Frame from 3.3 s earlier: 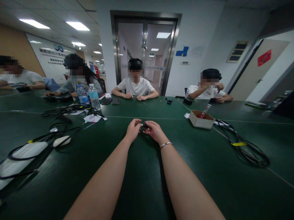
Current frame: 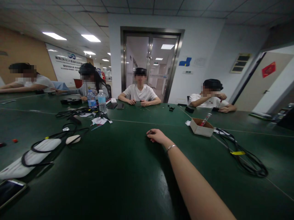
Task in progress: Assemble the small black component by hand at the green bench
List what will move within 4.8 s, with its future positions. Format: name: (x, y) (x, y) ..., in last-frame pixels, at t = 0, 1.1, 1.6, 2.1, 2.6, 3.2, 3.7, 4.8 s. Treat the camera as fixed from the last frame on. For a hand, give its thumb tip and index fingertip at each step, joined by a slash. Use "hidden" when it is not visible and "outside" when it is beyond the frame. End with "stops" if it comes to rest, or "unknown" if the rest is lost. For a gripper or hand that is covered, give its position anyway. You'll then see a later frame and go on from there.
right hand: (148, 137)/(147, 136) (144, 134)/(144, 132) (145, 132)/(145, 130) (143, 134)/(144, 132) (146, 132)/(146, 128) stops

